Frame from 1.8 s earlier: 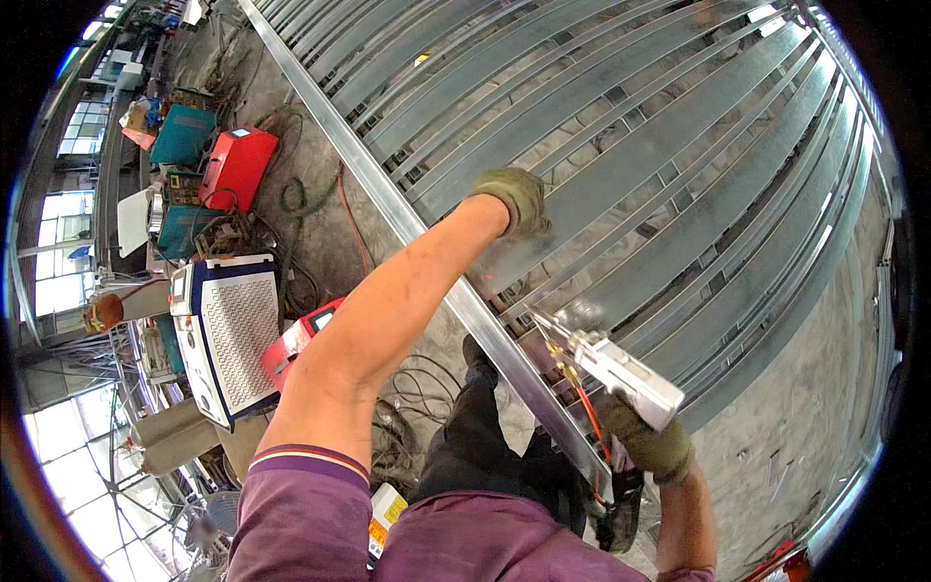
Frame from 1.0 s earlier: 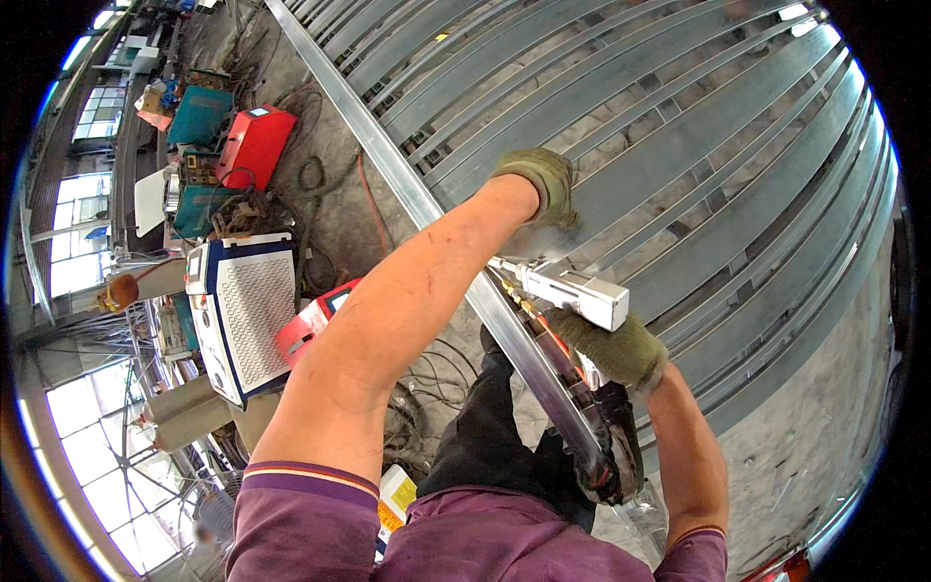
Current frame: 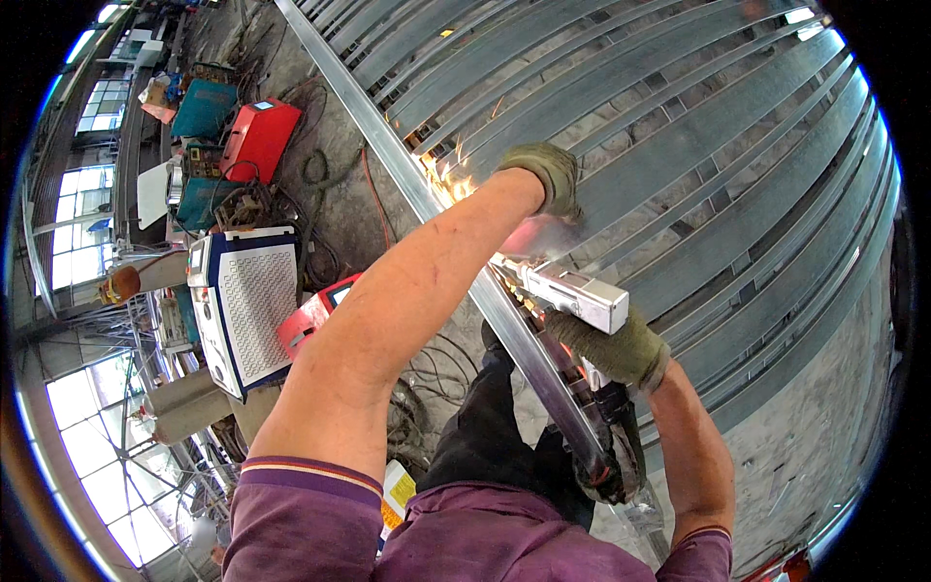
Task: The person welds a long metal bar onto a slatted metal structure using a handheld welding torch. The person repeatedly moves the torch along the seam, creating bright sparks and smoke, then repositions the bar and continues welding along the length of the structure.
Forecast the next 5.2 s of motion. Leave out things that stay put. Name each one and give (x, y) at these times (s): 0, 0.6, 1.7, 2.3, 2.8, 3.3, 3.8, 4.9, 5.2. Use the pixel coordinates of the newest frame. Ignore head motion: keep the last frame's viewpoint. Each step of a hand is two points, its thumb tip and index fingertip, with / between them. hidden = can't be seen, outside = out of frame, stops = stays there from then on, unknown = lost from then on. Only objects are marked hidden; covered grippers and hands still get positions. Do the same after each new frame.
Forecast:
handheld laser welding torch: (575, 294) (576, 295) (581, 303) (583, 311) (585, 312) (588, 321) (591, 328) (598, 336) (600, 339)
right hand: (552, 330)/(547, 301) (553, 329)/(549, 301) (559, 337)/(554, 310) (559, 342)/(552, 306) (565, 346)/(561, 317) (565, 351)/(558, 314) (570, 356)/(563, 316) (574, 363)/(568, 332) (575, 367)/(570, 340)

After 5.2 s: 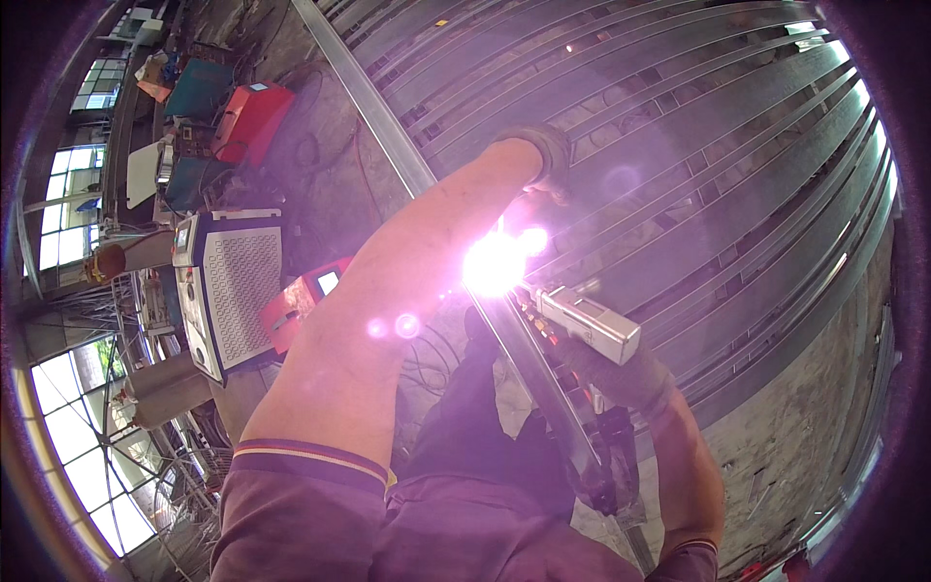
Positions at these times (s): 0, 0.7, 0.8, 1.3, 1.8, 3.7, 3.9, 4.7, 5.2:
handheld laser welding torch: (589, 322) (639, 359) (656, 375) (631, 403) (584, 367) (543, 252) (542, 254) (541, 265) (543, 266)
red wire feeder box with screen: (298, 308) (298, 308) (298, 308) (298, 308) (223, 303) hidden hidden hidden hidden
left hand: (564, 201)/(544, 177) (563, 182)/(534, 169) (525, 168)/(498, 168) (335, 329)/(329, 328) (326, 285)/(323, 286) (528, 176)/(516, 169) (525, 176)/(515, 169) (537, 178)/(520, 168) (536, 174)/(516, 166)
right hand: (564, 348)/(558, 322) (614, 389)/(611, 385) (628, 405)/(631, 392) (591, 429)/(607, 407) (531, 409)/(547, 387) (515, 278)/(520, 266) (515, 280)/(518, 266) (517, 294)/(521, 272) (520, 291)/(524, 273)

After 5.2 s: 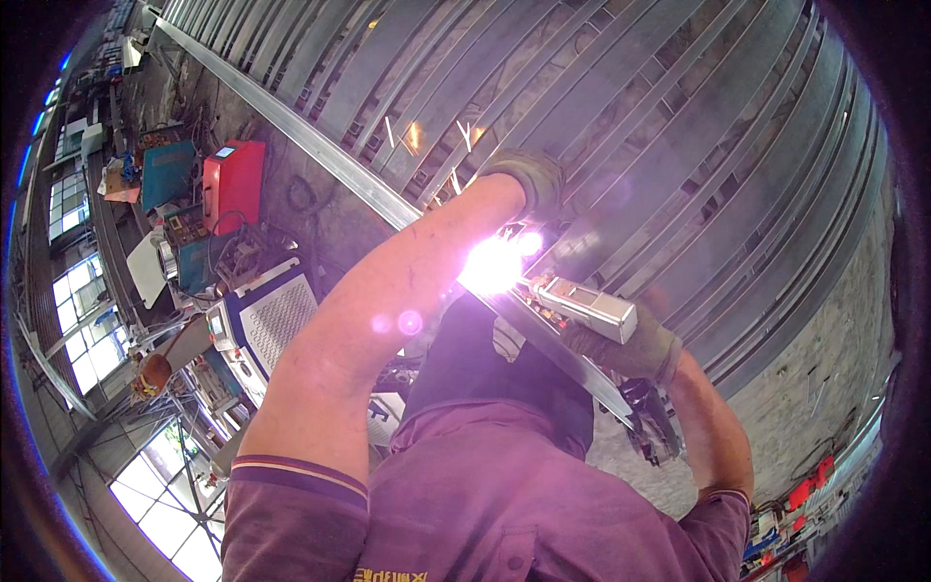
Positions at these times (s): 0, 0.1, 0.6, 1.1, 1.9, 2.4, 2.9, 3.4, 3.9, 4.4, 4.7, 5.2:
handheld laser welding torch: (586, 307) (587, 307) (591, 311) (602, 322) (561, 264) (575, 248) (539, 253) (534, 255) (537, 256) (541, 258) stops
left hand: (555, 205)/(531, 196) (555, 205)/(531, 196) (556, 209)/(533, 197) (544, 209)/(534, 201) (512, 157)/(498, 145) (511, 158)/(497, 144) (517, 160)/(493, 143) (507, 158)/(499, 142) (516, 160)/(496, 141) (517, 156)/(498, 141) (515, 156)/(498, 138) (518, 155)/(506, 134)
right hand: (573, 340)/(570, 313) (576, 341)/(574, 315) (580, 346)/(578, 318) (587, 358)/(586, 329) (540, 300)/(540, 275) (559, 283)/(557, 265) (520, 286)/(519, 262) (518, 289)/(514, 264) (520, 290)/(514, 263) (524, 288)/(516, 261) (525, 289)/(520, 264) (527, 289)/(525, 267)

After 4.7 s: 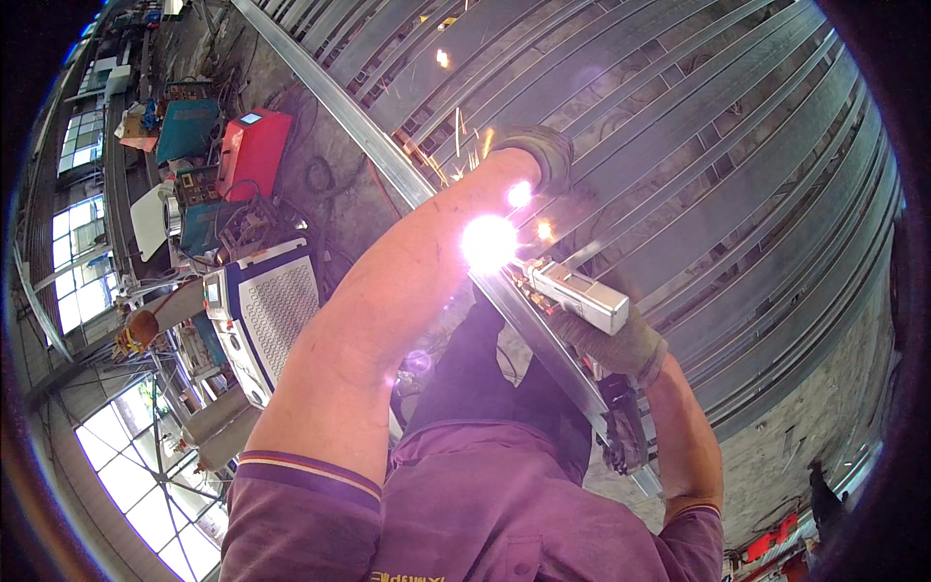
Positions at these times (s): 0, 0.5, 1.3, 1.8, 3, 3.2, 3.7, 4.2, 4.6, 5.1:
handheld laser welding torch: (579, 294) (582, 297) (587, 303) (589, 307) (594, 315) (597, 317) (599, 321) (602, 326) (604, 329) (632, 337)
left hand: (565, 188)/(549, 165) (569, 187)/(559, 162) (570, 188)/(553, 167) (561, 190)/(550, 169) (564, 188)/(552, 166) (569, 188)/(548, 167) (572, 189)/(544, 174) (571, 192)/(547, 173) (572, 191)/(553, 171) (532, 141)/(512, 133)
right hand: (559, 321)/(556, 295) (562, 322)/(560, 300) (568, 331)/(565, 302) (572, 334)/(567, 307) (576, 339)/(574, 316) (580, 342)/(576, 321) (580, 345)/(577, 322) (582, 349)/(581, 333) (588, 353)/(586, 343) (607, 373)/(607, 352)

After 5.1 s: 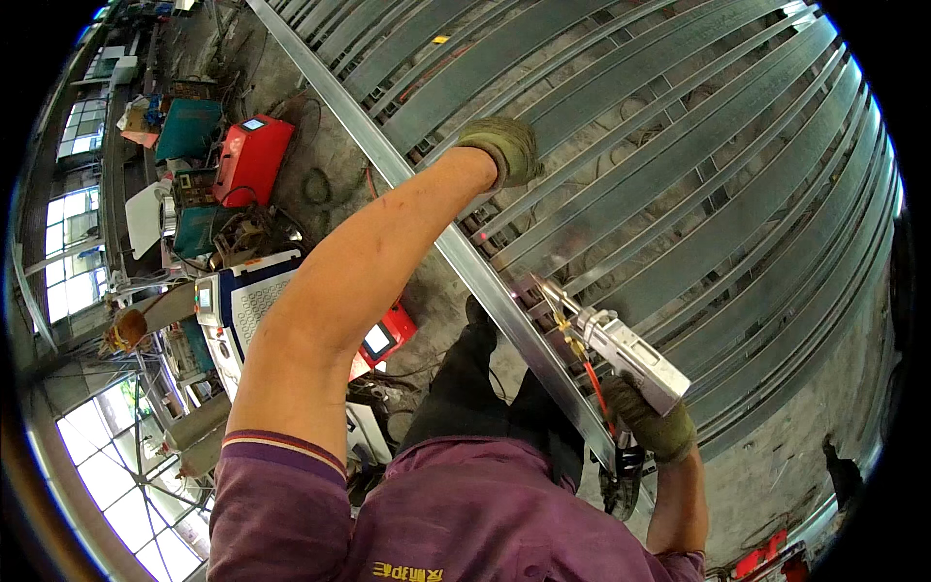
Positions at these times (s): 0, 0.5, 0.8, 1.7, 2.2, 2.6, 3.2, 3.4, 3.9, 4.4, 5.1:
handheld laser welding torch: (631, 358) (646, 379) (639, 405) (627, 423) (576, 269) (566, 267) (562, 273) (561, 273) (565, 276) (568, 280) (572, 286)
left hand: (543, 168)/(522, 159) (552, 195)/(533, 182) (549, 193)/(531, 181) (543, 189)/(520, 192) (550, 194)/(520, 199) (555, 195)/(522, 198) (548, 194)/(528, 193) (550, 194)/(530, 194) (560, 192)/(535, 186) (551, 198)/(529, 190) (551, 192)/(530, 186)
right hand: (608, 391)/(607, 372) (625, 405)/(619, 402) (609, 443)/(616, 413) (603, 443)/(591, 441) (553, 301)/(553, 281) (545, 298)/(543, 276) (536, 304)/(540, 281) (536, 306)/(538, 279) (542, 308)/(540, 279) (545, 310)/(543, 281) (551, 312)/(547, 284)

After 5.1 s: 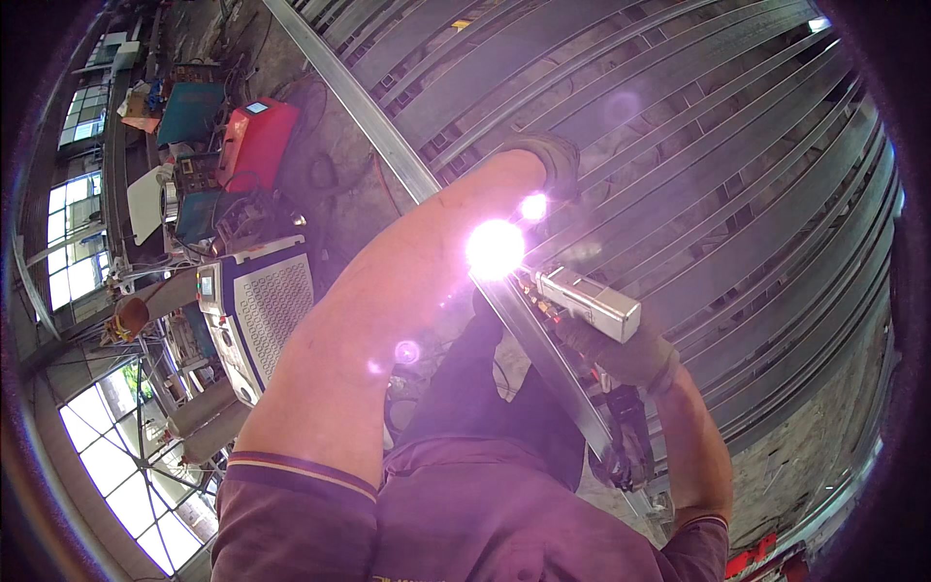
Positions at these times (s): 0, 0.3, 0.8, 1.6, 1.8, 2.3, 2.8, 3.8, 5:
handheld laser welding torch: (589, 303) (615, 310) (613, 284) (555, 226) (554, 222) (543, 228) (539, 229) (541, 229) (550, 238)
left hand: (569, 196)/(546, 188) (572, 186)/(544, 177) (534, 146)/(510, 129) (539, 152)/(510, 127) (539, 152)/(507, 128) (539, 153)/(507, 127) (535, 154)/(515, 127) (531, 153)/(511, 130) (538, 148)/(508, 131)
right hand: (567, 330)/(563, 297) (590, 339)/(589, 317) (591, 313)/(592, 295) (528, 253)/(530, 238) (529, 248)/(527, 236) (517, 260)/(518, 236) (516, 261)/(515, 231) (514, 262)/(514, 235) (526, 266)/(527, 246)

